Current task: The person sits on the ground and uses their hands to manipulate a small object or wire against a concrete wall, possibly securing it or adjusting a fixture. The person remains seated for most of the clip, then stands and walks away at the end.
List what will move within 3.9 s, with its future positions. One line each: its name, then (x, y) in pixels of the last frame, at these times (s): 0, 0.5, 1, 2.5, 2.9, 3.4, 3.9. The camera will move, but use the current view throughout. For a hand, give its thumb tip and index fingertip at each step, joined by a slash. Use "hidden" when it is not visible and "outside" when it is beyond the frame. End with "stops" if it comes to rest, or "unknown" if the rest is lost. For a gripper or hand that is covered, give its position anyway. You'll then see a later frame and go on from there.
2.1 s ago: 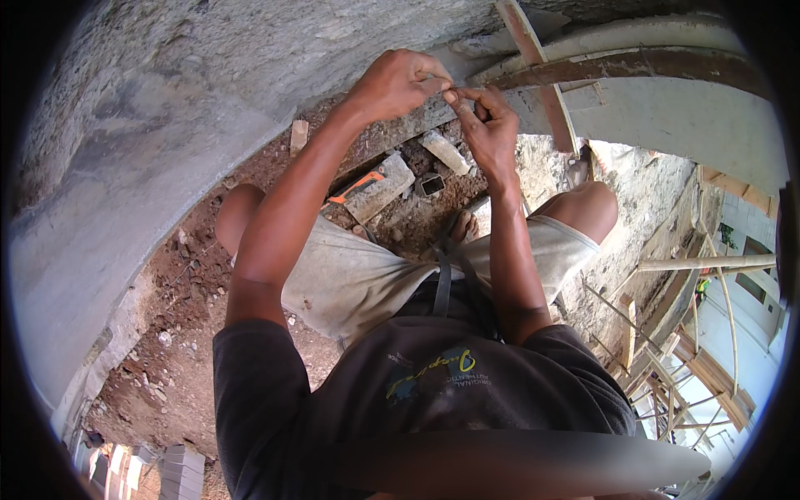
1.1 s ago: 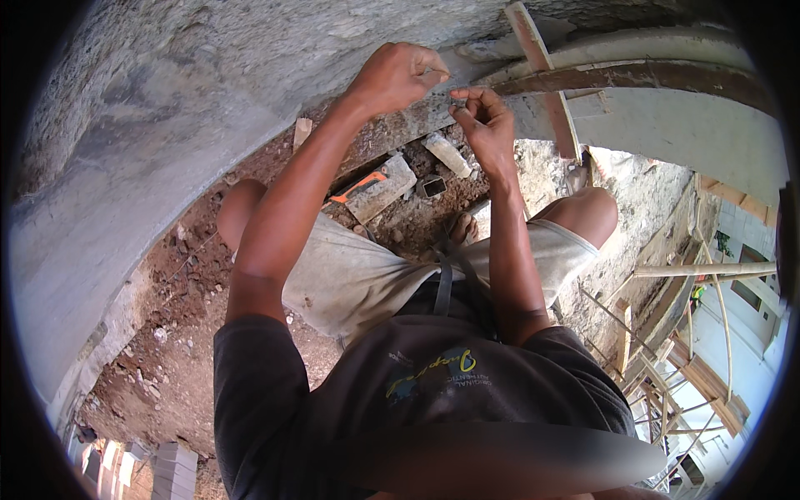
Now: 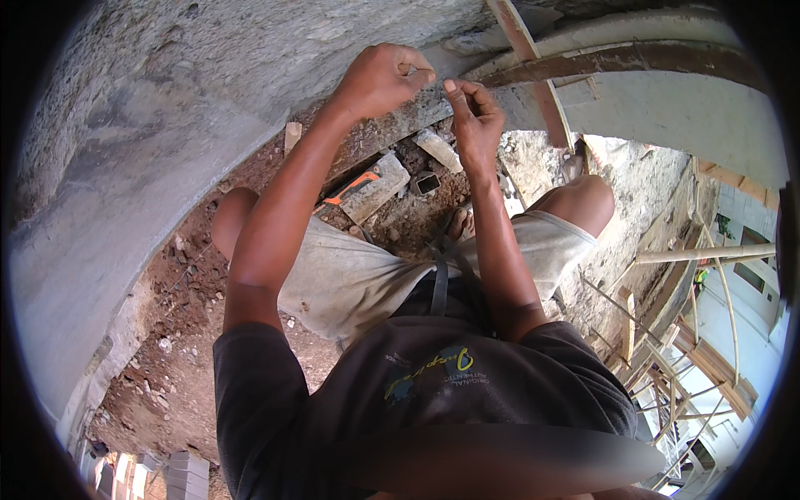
thin string line: (440, 79) (428, 82) (431, 84) (441, 79) (412, 78) (391, 58) (393, 31)
left hand: (430, 79)/(425, 72) (425, 77)/(418, 72) (426, 80)/(425, 74) (432, 73)/(428, 69) (397, 60)/(393, 58) (353, 75)/(340, 85) (346, 43)/(338, 53)
right hand: (449, 87)/(447, 89) (440, 88)/(424, 93) (446, 95)/(438, 91) (454, 87)/(447, 90) (439, 107)/(429, 98) (439, 47)/(429, 32) (443, 36)/(435, 17)

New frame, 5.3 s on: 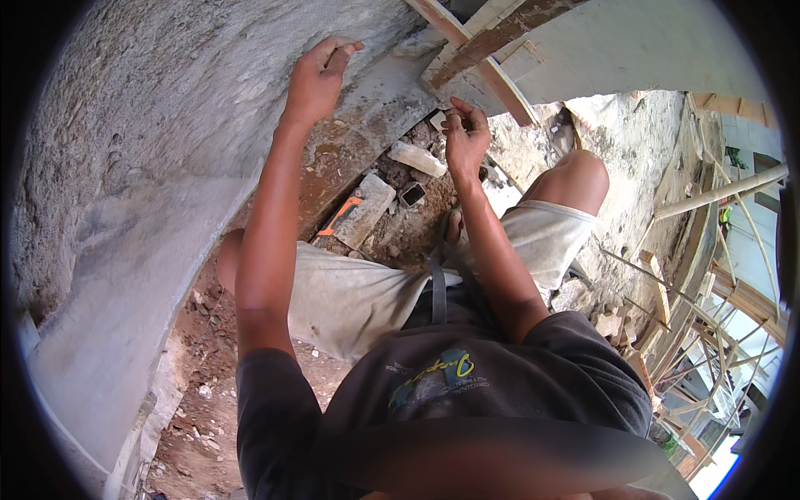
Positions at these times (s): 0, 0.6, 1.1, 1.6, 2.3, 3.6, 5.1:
thin string line: (402, 72) (384, 78) (360, 80) (340, 81) (348, 80) (321, 96) (415, 93)
left hand: (349, 47)/(357, 43) (357, 86)/(358, 91) (308, 115)/(304, 115) (292, 111)/(289, 112) (309, 119)/(297, 129) (284, 118)/(283, 126) (366, 56)/(363, 55)
right hand: (450, 111)/(460, 93) (417, 69)/(407, 68) (417, 48)/(415, 47) (404, 48)/(408, 45) (404, 48)/(404, 49) (387, 60)/(381, 55) (477, 128)/(472, 125)

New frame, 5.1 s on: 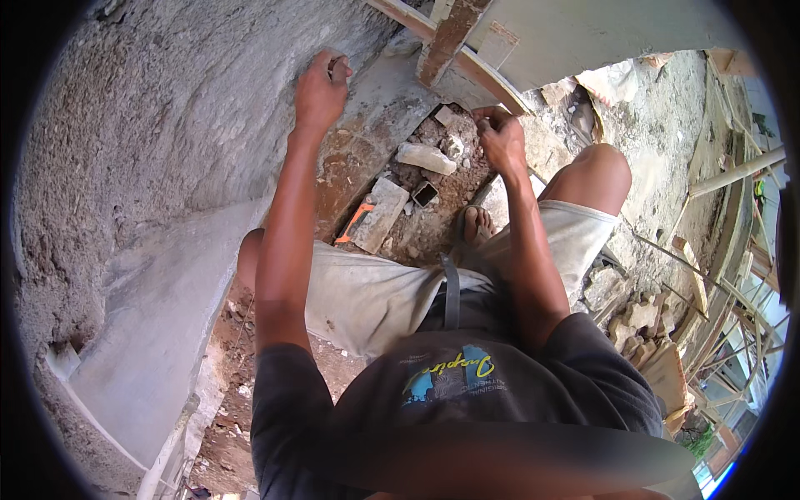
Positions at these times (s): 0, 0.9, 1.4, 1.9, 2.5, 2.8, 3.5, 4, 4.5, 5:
thin string line: (406, 90) (442, 76) (449, 97) (450, 104) (409, 115) (389, 124) (405, 142) (390, 95) (441, 128) (457, 132)
left hand: (347, 63)/(345, 62) (423, 52)/(422, 66) (421, 60)/(419, 61) (421, 88)/(424, 79) (385, 124)/(381, 113) (346, 148)/(343, 137) (368, 129)/(363, 122) (397, 102)/(379, 90) (430, 135)/(433, 131) (456, 144)/(455, 148)
right hand: (479, 117)/(475, 114) (471, 92)/(463, 89) (490, 127)/(480, 122) (474, 140)/(473, 139) (451, 135)/(441, 128) (448, 128)/(442, 126) (461, 190)/(455, 197) (442, 222)/(435, 224) (468, 120)/(457, 116) (463, 74)/(459, 63)

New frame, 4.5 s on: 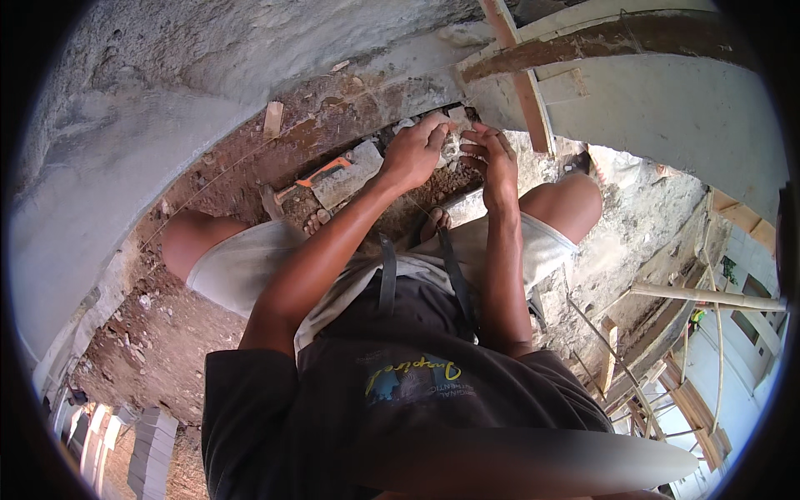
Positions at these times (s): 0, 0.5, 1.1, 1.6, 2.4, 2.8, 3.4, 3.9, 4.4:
thin string line: (455, 127) (467, 139) (474, 80) (468, 85) (474, 99) (432, 87) (485, 33) (492, 36) (421, 130)
left hand: (443, 128)/(446, 126) (461, 149)/(456, 151) (448, 73)/(451, 60) (438, 75)/(441, 62) (453, 80)/(462, 60) (443, 91)/(455, 83) (489, 34)/(490, 42) (504, 44)/(500, 46) (442, 111)/(447, 111)
right hand: (484, 134)/(474, 125) (501, 93)/(503, 82) (506, 102)/(505, 95) (504, 116)/(500, 110) (491, 135)/(487, 127) (442, 92)/(437, 87) (473, 5)/(464, 5) (483, 25)/(473, 24) (383, 178)/(382, 158)

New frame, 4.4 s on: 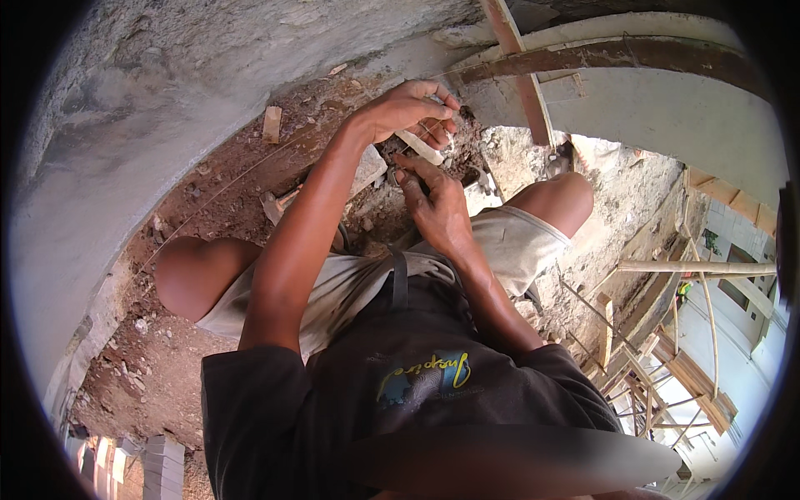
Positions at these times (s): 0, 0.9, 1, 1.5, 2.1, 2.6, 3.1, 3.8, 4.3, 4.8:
thin string line: (435, 129) (406, 152) (408, 153) (420, 164) (486, 129) (527, 114) (565, 150) (554, 124) (512, 145) (488, 112)
left hand: (452, 110)/(454, 111) (403, 131)/(418, 117) (407, 132)/(420, 124) (429, 134)/(431, 135) (461, 90)/(469, 97) (501, 102)/(489, 95) (540, 138)/(534, 129) (542, 110)/(526, 108) (486, 99)/(476, 103) (479, 108)/(479, 107)
right hand: (404, 175)/(400, 156) (400, 180)/(403, 169) (397, 183)/(400, 173) (404, 196)/(405, 192) (503, 160)/(494, 179) (563, 126)/(543, 133) (604, 164)/(598, 174) (579, 138)/(577, 150) (559, 178)/(545, 176) (505, 114)/(485, 108)

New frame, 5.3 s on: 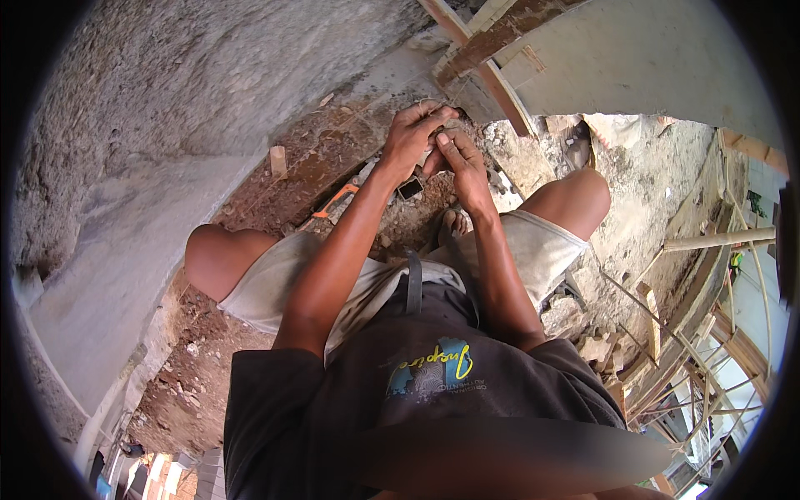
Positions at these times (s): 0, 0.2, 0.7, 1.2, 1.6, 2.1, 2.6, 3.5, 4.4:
thin string line: (449, 124) (454, 114) (438, 112) (413, 128) (416, 125) (423, 119) (426, 116) (423, 108) (427, 93)
small metal nail: hidden hidden hidden (421, 119) (414, 117) (413, 111) (413, 102) (426, 110) (429, 87)
left hand: (446, 111)/(453, 115) (439, 103)/(445, 112) (429, 112)/(425, 118) (385, 131)/(389, 127) (404, 126)/(403, 123) (415, 123)/(407, 114) (418, 122)/(414, 113) (412, 106)/(402, 90) (419, 97)/(420, 86)
right hand: (442, 137)/(429, 146) (464, 118)/(461, 110) (450, 115)/(447, 101) (439, 125)/(436, 115) (432, 123)/(428, 111) (432, 122)/(429, 114) (431, 115)/(432, 110) (433, 118)/(435, 113) (437, 96)/(435, 89)

